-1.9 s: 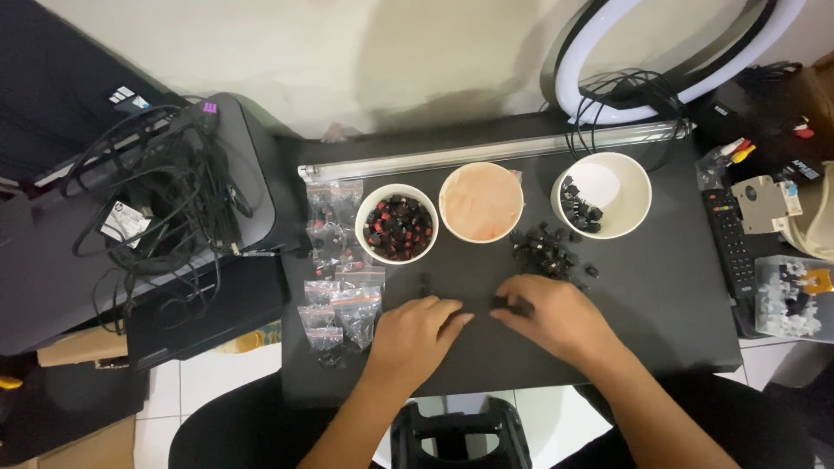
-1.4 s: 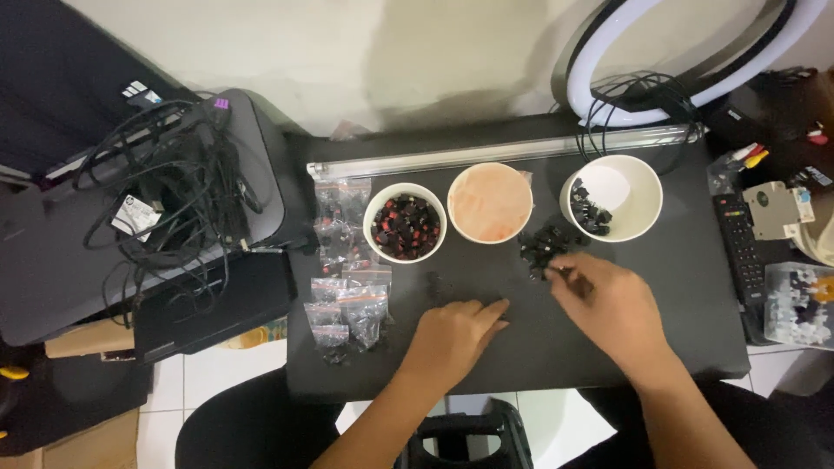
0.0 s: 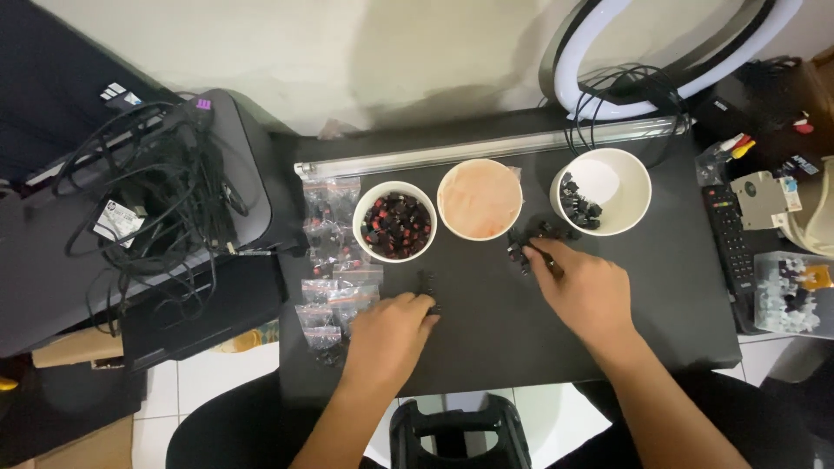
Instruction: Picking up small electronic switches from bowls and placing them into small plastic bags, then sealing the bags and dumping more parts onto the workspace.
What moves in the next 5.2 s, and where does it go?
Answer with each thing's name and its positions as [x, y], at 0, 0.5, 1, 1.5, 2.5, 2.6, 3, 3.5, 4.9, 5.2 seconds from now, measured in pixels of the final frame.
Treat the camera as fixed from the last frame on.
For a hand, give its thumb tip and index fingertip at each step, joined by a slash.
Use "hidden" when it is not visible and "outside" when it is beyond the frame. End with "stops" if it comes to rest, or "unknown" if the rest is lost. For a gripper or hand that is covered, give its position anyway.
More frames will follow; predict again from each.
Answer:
small black switch: hidden [546, 260] [533, 267] [481, 312] [439, 325] [434, 325] [429, 322] stops
left hand: [430, 321]/[426, 315] [425, 318]/[420, 314] [440, 321]/[426, 302] [471, 335]/[456, 322] [437, 332]/[421, 341] [434, 333]/[417, 342] [425, 334]/[410, 339] [423, 329]/[409, 338] [489, 362]/[462, 365] [491, 365]/[464, 368]
right hand: [534, 255]/[538, 245] [534, 258]/[539, 244] [524, 266]/[525, 257] [512, 299]/[503, 281] [515, 290]/[510, 279] [515, 290]/[510, 279] [518, 289]/[509, 279] [518, 288]/[512, 285] [524, 259]/[520, 259] [519, 261]/[509, 242]

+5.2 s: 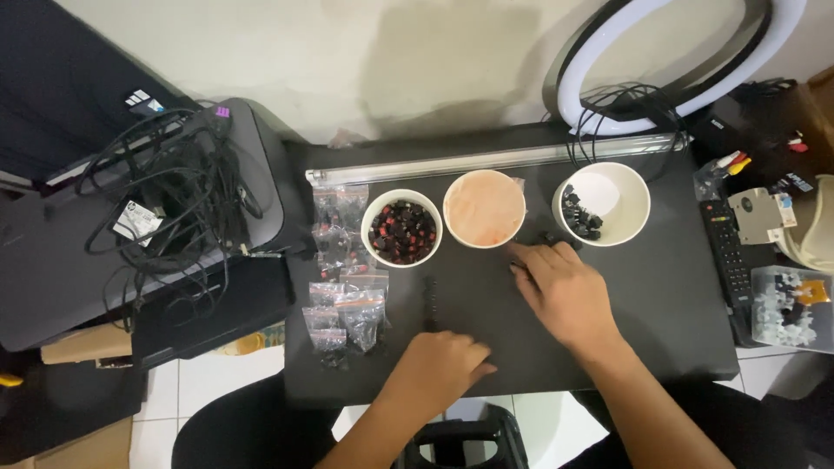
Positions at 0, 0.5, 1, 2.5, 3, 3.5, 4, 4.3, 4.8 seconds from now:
small black switch: hidden [495, 317] [501, 322] [435, 342] [432, 342] [433, 340] [435, 339] [436, 338] hidden
small black switch: hidden [516, 243] [516, 243] [516, 243] [516, 243] [508, 255] [499, 266] [494, 270] [477, 275]
left hand: [492, 370]/[465, 373] [499, 363]/[474, 372] [502, 340]/[490, 315] [437, 352]/[417, 357] [441, 354]/[413, 356] [444, 308]/[433, 318] [438, 295]/[437, 291] [444, 296]/[443, 293] [464, 288]/[461, 282]
right hand: [522, 268]/[512, 250] [497, 323]/[491, 313] [522, 326]/[512, 314] [519, 311]/[514, 307] [517, 309]/[513, 304] [527, 258]/[506, 237] [496, 270]/[501, 262] [498, 283]/[499, 268] [497, 285]/[501, 275]

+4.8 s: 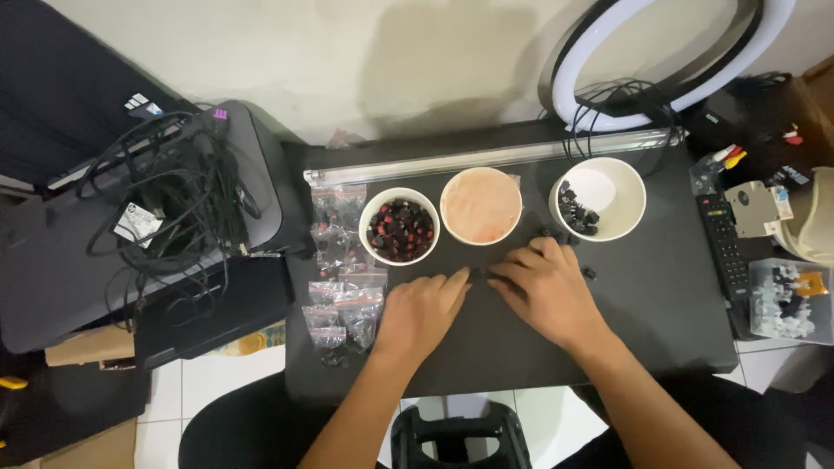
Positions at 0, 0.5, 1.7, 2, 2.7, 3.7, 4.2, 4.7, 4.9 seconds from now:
small black switch: [476, 274] [458, 281] [450, 281] stops
small black switch: hidden hidden [537, 282] [517, 288] [513, 306] [505, 306] [494, 312] [488, 311] [481, 316]
left hand: [463, 287]/[460, 281] [456, 287]/[458, 279] [459, 311]/[449, 285] [462, 325]/[453, 298] [461, 331]/[453, 308] [463, 332]/[454, 309] [465, 332]/[458, 311] [472, 327]/[468, 310] [482, 328]/[479, 312]
right hand: [496, 284]/[499, 274] [500, 281]/[502, 276] [532, 292]/[538, 276] [517, 298]/[517, 284] [509, 316]/[512, 307] [513, 311]/[515, 304] [505, 319]/[498, 308] [499, 326]/[501, 305] [517, 308]/[524, 287]

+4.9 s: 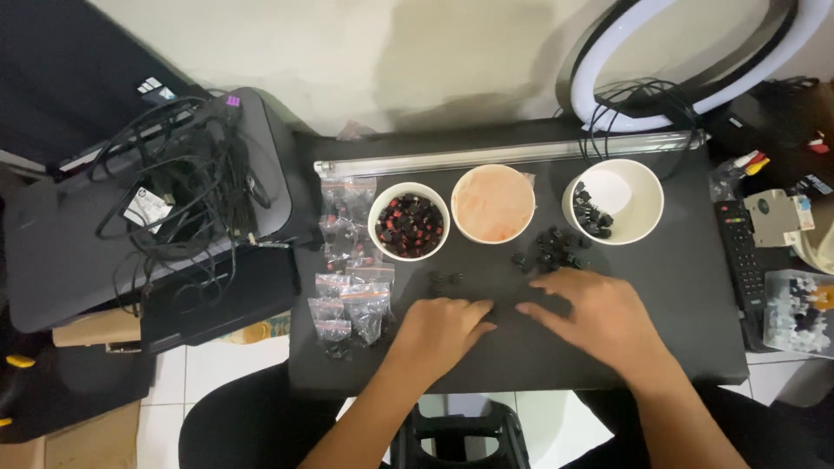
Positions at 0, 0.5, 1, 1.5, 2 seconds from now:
small black switch: [487, 314] [494, 314] [459, 297] [458, 296] [454, 303]
left hand: [488, 326]/[486, 310] [492, 320]/[492, 314] [457, 305]/[459, 294] [456, 306]/[457, 294] [456, 313]/[455, 300]
right hand: [526, 308]/[533, 286] [521, 302]/[529, 295] [516, 305]/[523, 299] [520, 293]/[526, 291] [526, 282]/[535, 272]

